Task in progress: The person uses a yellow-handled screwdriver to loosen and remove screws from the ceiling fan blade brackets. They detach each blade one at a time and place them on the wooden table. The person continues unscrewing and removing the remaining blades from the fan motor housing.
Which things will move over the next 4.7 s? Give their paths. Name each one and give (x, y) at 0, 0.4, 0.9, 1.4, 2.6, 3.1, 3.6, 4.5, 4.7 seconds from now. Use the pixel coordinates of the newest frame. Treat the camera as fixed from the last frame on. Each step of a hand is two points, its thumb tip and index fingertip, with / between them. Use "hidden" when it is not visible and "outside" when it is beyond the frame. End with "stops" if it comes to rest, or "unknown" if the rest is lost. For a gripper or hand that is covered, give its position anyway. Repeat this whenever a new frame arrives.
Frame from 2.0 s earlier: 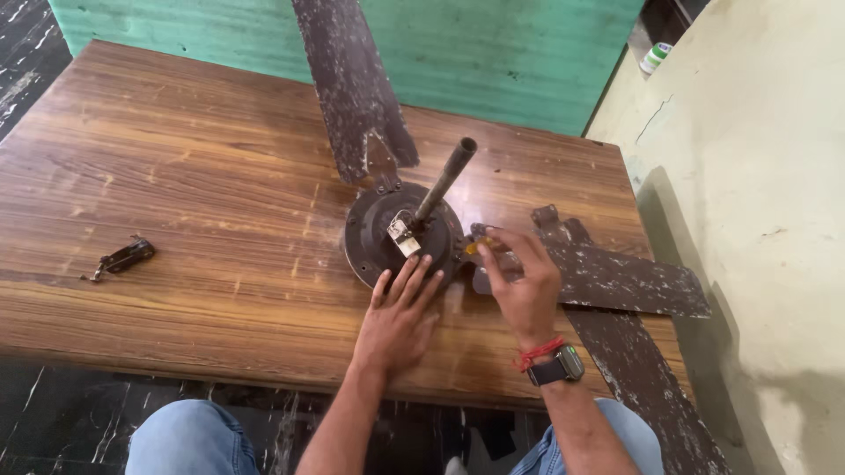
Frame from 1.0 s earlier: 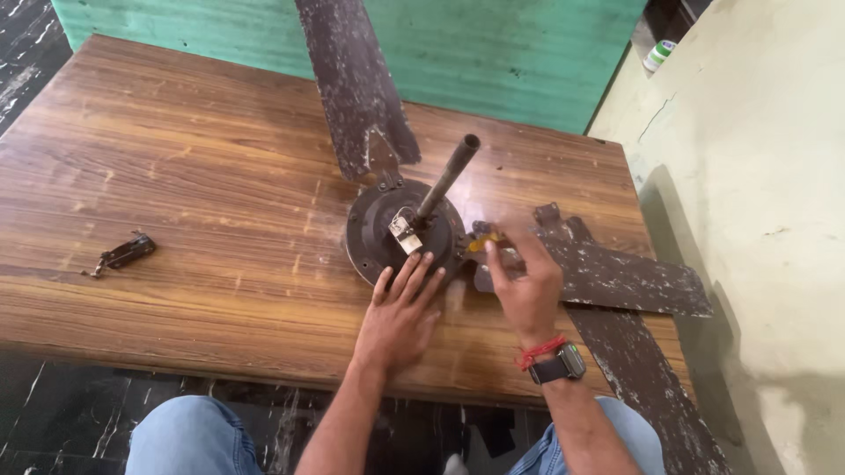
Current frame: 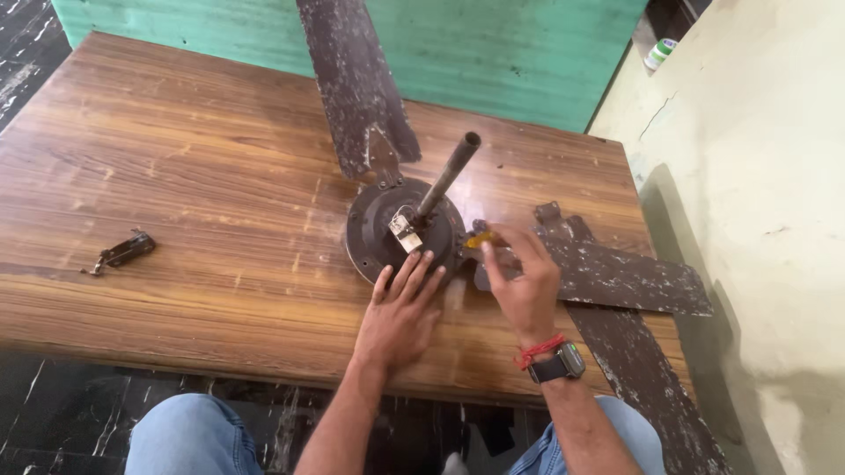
yellow-handled screwdriver: (479, 240) (478, 241) (485, 243) hidden hidden hidden (466, 310) (505, 293) (502, 292)
paint-speckled brown fan blade: (602, 274) (602, 274) (602, 274) (602, 274) (602, 274) (602, 274) (602, 274) (655, 241) (663, 243)
small metal screw: (461, 251) (459, 250) (459, 250) (459, 252) (449, 305) (451, 300) (446, 316) (465, 332) (465, 332)
left hand: (434, 314)/(439, 269) (436, 314)/(440, 268) (437, 314)/(439, 269) (437, 312)/(440, 267) (431, 310)/(437, 267) (430, 313)/(435, 266) (419, 303)/(434, 267) (397, 291)/(426, 255) (391, 288)/(426, 253)
right hand: (486, 246)/(489, 226) (487, 245)/(490, 228) (494, 250)/(482, 244) (460, 259)/(458, 248) (445, 312)/(450, 293) (450, 306)/(451, 285) (452, 318)/(448, 307) (491, 295)/(497, 262) (489, 290)/(494, 257)

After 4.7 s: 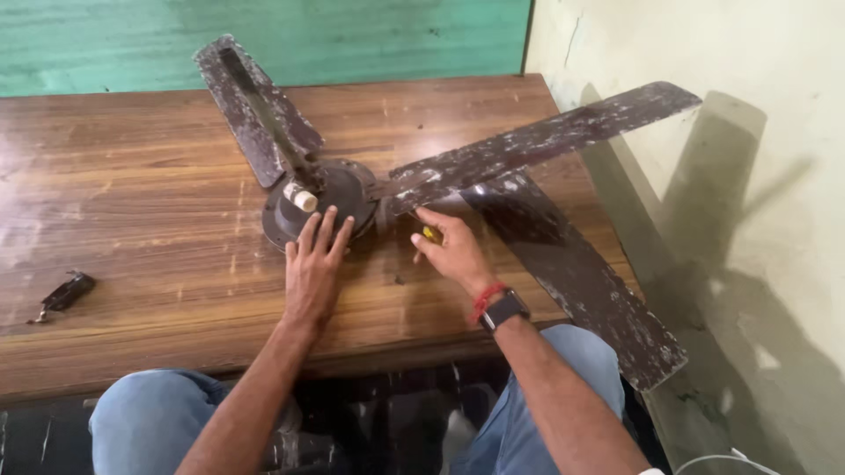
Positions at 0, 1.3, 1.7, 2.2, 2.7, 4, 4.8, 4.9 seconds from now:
yellow-handled screwdriver: (429, 236) (427, 226) (433, 236) (437, 245) (444, 251) hidden (370, 285) (373, 280)
ceiling fan motor with downrod: (321, 206) (338, 196) (336, 197) (326, 204) (328, 207) (337, 205) stops
paint-speckled brown fan blade: (539, 145) (549, 110) (540, 125) (539, 143) (513, 177) stops
left hand: (328, 259)/(348, 218) (426, 220)/(428, 213) (419, 233)/(423, 231) (368, 293)/(380, 276) (338, 307)/(345, 295) (335, 291)/(341, 276) (331, 293)/(339, 265) (323, 290)/(338, 263)
right hand: (414, 237)/(415, 206) (414, 223)/(408, 200) (414, 224)/(408, 203) (417, 230)/(412, 210) (417, 239)/(418, 221) (350, 292)/(342, 281) (358, 295)/(350, 279) (362, 291)/(353, 276)

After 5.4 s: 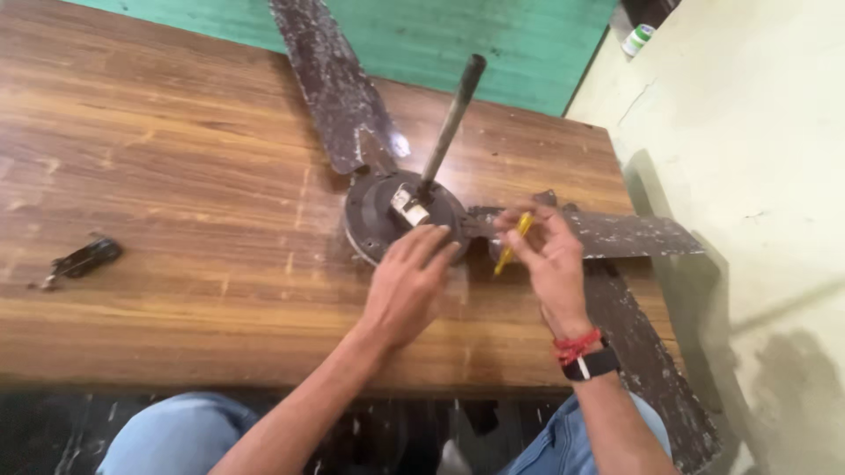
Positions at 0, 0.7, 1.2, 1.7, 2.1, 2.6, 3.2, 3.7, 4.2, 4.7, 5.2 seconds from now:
yellow-handled screwdriver: (515, 240) (492, 198) (493, 198) (484, 200) stops
left hand: (443, 273)/(451, 241) (458, 294)/(465, 247) (448, 293)/(466, 247) (454, 297)/(466, 247) (447, 295)/(464, 250) (451, 298)/(465, 252) stops
right hand: (507, 234)/(512, 206) (489, 194)/(503, 170) (490, 196)/(503, 170) (484, 201)/(489, 175) (488, 199)/(487, 174) (490, 194)/(496, 168) (491, 194)/(498, 172) (495, 193)/(504, 175) (490, 196)/(496, 177) stops

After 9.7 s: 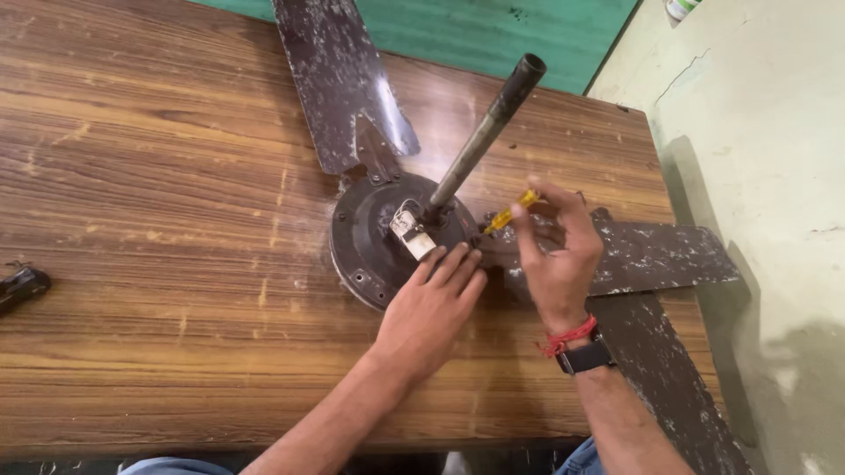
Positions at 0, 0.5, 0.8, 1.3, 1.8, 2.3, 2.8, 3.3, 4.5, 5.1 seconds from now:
yellow-handled screwdriver: (511, 212) (513, 212) (512, 211) (515, 211) (513, 211) (513, 212) (517, 210) (517, 210) (527, 210) (510, 242)
right hand: (517, 209)/(529, 182) (522, 209)/(536, 177) (518, 208)/(531, 181) (523, 208)/(537, 175) (522, 207)/(529, 180) (517, 208)/(527, 182) (522, 209)/(535, 175) (522, 209)/(537, 179) (537, 210)/(547, 175) (486, 243)/(483, 225)

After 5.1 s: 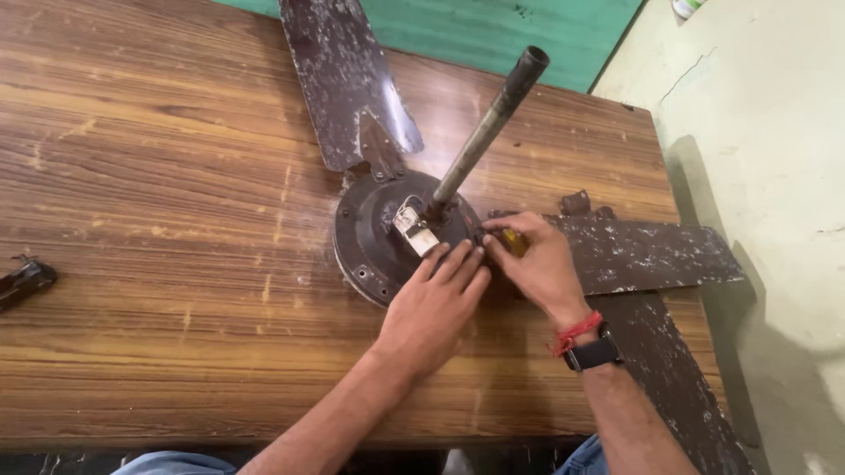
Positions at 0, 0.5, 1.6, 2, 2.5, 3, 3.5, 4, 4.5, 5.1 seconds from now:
yellow-handled screwdriver: (512, 239) (530, 230) (438, 350) (423, 361) (440, 365) (448, 379) (451, 371) (450, 367) (441, 369) (443, 352)
ceiling fan motor with downrod: (408, 239) (407, 240) (418, 252) (418, 270) (418, 270) (418, 270) (418, 270) (418, 270) (420, 255) (411, 252)
small metal screw: (485, 232) (500, 218) (418, 359) (403, 365) (393, 374) stops
left hand: (467, 327)/(480, 265) (466, 327)/(479, 263) (446, 300)/(459, 268) (392, 292)/(394, 262) (375, 317)/(374, 294) (368, 363)/(364, 344) (368, 387)/(372, 370) (364, 389)/(356, 360) (441, 99)/(367, 50) (397, 30)/(388, 80)
right hand: (488, 239)/(486, 222) (502, 221)/(504, 211) (419, 357)/(420, 346) (406, 364)/(405, 352) (421, 370)/(426, 346) (427, 382)/(433, 354) (426, 380)/(429, 349) (423, 376)/(429, 344) (418, 378)/(429, 345) (431, 351)/(437, 326)

